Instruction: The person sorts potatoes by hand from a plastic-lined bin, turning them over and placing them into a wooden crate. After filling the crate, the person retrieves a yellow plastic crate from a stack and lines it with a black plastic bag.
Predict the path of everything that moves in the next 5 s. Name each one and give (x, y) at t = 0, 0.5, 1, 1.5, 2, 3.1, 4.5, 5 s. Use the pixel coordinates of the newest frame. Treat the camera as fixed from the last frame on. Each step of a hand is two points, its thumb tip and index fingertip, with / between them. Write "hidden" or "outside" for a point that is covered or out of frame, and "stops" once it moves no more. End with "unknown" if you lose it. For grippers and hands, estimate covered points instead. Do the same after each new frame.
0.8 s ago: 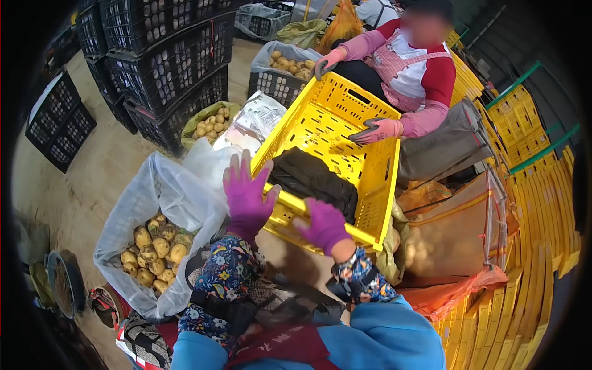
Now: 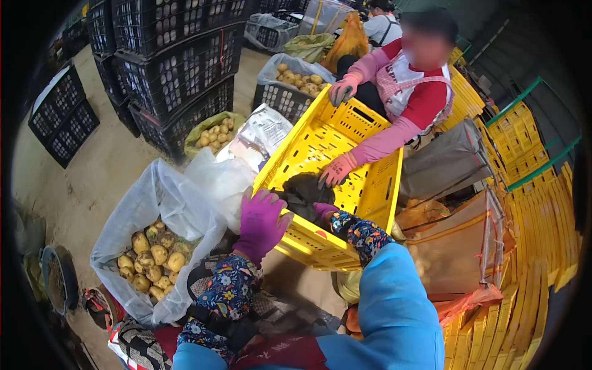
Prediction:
yellow plastic crate: (331, 176) (361, 199) (366, 206) (366, 206) (365, 207) (318, 205) (346, 201) (353, 214)
crumpled black plastic bag: (303, 194) (478, 159) (558, 228) (528, 229) (514, 247) (517, 254) stops
black plastic liner bag: hidden hidden hidden hidden (508, 175) (508, 175) (508, 175) (401, 204)
left hand: (288, 217)/(284, 206) (292, 215)/(283, 213) (292, 216)/(284, 216) (290, 217)/(283, 215) (291, 218)/(283, 215) (247, 202)/(247, 192) (243, 201)/(240, 192) (270, 209)/(257, 187)
right hand: (312, 223)/(315, 202) (493, 179)/(498, 173) (547, 250)/(554, 247) (506, 233)/(514, 216) (514, 247)/(519, 243) (325, 234)/(328, 236) (392, 203)/(410, 171) (350, 231)/(340, 224)

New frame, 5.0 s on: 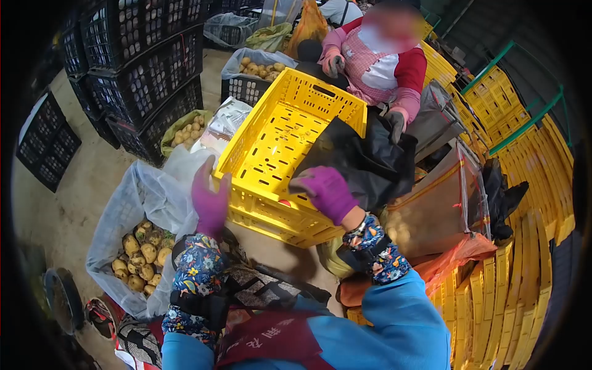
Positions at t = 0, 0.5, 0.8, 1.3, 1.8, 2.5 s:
black plastic liner bag: (361, 162) (355, 138) (324, 144) (318, 156) (318, 148) (311, 149)
left hand: (229, 178)/(215, 161) (269, 208)/(275, 194) (261, 211)/(268, 197) (273, 234)/(275, 213) (290, 176)/(252, 139) (245, 174)/(247, 164)
right hand: (309, 191)/(297, 184) (299, 215)/(297, 199) (315, 200)/(310, 211) (304, 199)/(305, 209) (299, 224)/(313, 226) (381, 214)/(372, 210)

